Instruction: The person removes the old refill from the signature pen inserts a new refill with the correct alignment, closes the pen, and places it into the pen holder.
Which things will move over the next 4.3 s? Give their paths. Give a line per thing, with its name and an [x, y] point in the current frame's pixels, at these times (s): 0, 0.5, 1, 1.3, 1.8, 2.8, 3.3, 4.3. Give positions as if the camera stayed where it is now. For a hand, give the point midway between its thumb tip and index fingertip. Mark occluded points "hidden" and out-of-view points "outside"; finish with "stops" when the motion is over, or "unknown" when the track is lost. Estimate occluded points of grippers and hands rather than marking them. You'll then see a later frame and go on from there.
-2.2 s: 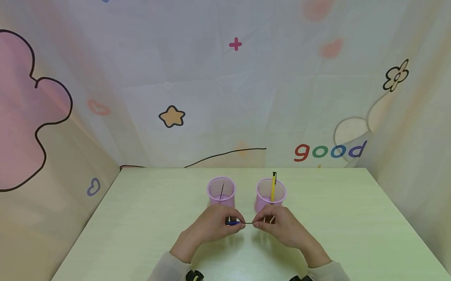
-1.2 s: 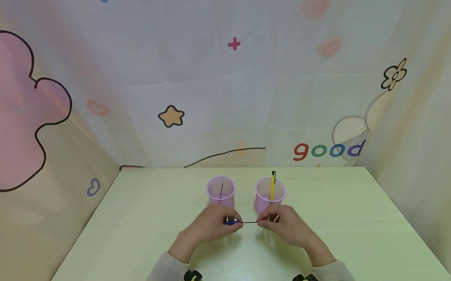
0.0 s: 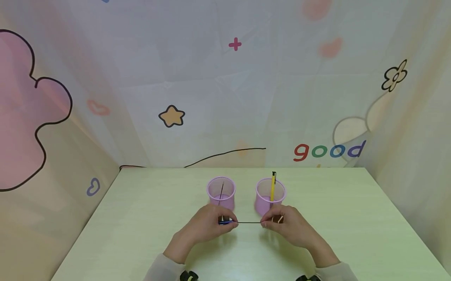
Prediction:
thin dark pen refill: [252, 222] [253, 223] [255, 222] [255, 223] [256, 225] [253, 230] stops

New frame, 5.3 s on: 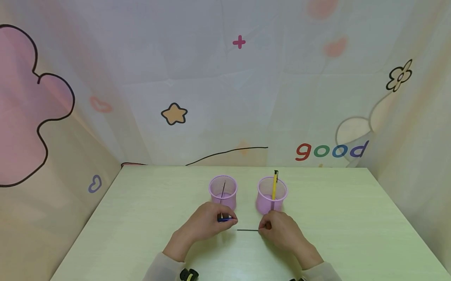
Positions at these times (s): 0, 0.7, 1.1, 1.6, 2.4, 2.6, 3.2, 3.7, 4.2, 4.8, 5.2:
right hand: [260, 225] [260, 225] [260, 225] [261, 224] [255, 218] [254, 215] [250, 204] [243, 194] [237, 186] [231, 183] [229, 184]

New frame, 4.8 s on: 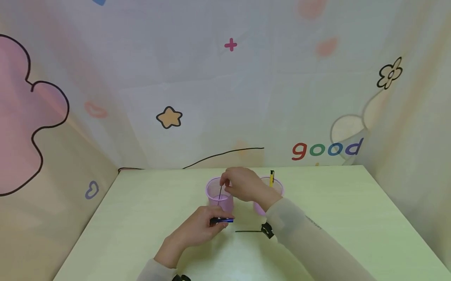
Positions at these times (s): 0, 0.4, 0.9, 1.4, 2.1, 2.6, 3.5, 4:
thin dark pen refill: [220, 194] [220, 194] [221, 193] [224, 192] [223, 188] [225, 187] [229, 183] [233, 181]
right hand: [227, 185] [226, 185] [229, 184] [229, 181] [230, 179] [233, 179] [238, 179] [242, 179]

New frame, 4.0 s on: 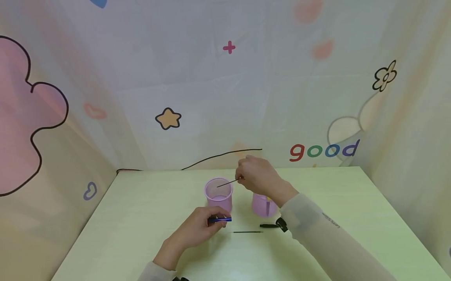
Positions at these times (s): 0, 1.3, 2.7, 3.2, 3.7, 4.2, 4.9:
thin dark pen refill: [231, 182] [247, 193] [254, 215] [253, 217] [250, 218] [246, 219] [243, 220]
right hand: [240, 180] [257, 193] [264, 213] [263, 214] [260, 215] [257, 216] [253, 216]

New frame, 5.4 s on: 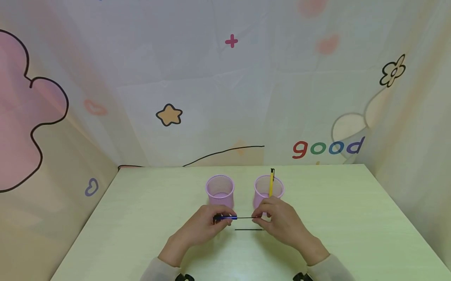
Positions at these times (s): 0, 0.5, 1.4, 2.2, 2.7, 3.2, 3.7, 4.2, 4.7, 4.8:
right hand: [253, 215] [252, 215] [249, 218] [249, 219] [251, 217] [257, 217] [263, 216] [268, 217] [271, 219] [271, 219]

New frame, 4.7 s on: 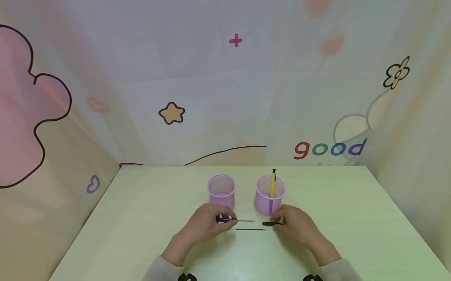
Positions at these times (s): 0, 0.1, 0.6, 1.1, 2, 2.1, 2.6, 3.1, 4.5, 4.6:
black pen grip section: [272, 224] [272, 224] [272, 224] [271, 225] [269, 222] [269, 222] [267, 222] [264, 223] [259, 224] [258, 224]
right hand: [272, 219] [272, 219] [272, 220] [272, 220] [270, 216] [270, 216] [268, 216] [266, 217] [260, 218] [260, 219]

